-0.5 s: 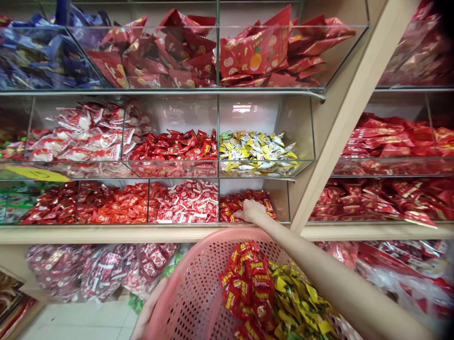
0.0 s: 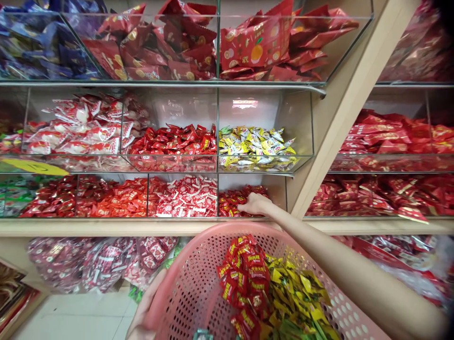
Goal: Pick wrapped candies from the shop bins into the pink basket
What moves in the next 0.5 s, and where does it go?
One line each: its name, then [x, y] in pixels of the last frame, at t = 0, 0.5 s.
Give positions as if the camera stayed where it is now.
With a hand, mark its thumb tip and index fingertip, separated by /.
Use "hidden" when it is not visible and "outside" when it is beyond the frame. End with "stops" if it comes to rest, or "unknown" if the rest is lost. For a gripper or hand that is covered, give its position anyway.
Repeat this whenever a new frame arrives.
right hand: [238, 209]/[248, 207] [254, 257]/[256, 248]

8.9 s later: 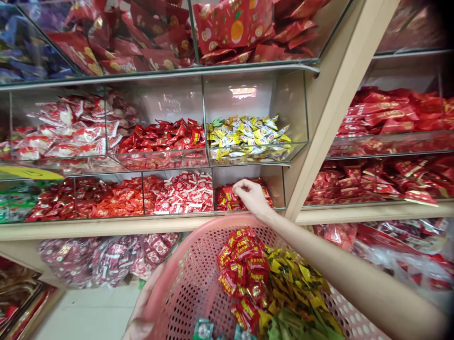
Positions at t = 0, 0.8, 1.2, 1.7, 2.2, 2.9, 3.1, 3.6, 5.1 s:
right hand: [235, 191]/[233, 192] [235, 262]/[235, 267] [215, 286]/[218, 284] [229, 296]/[230, 292] [234, 286]/[238, 285] [229, 293]/[233, 290] [237, 289]/[239, 287] [247, 301]/[248, 292] [224, 202]/[220, 197]

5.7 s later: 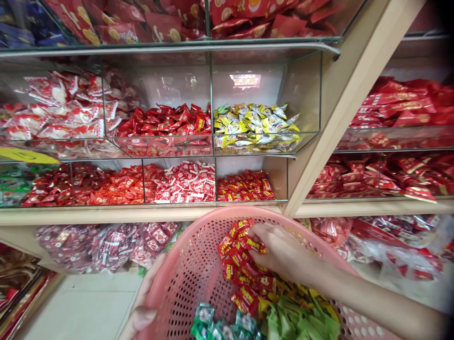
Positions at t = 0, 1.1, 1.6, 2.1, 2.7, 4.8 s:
right hand: [255, 249]/[255, 245] [246, 237]/[248, 236] [231, 189]/[235, 183] [232, 191]/[235, 186] [231, 194]/[233, 190] [245, 185]/[243, 186]

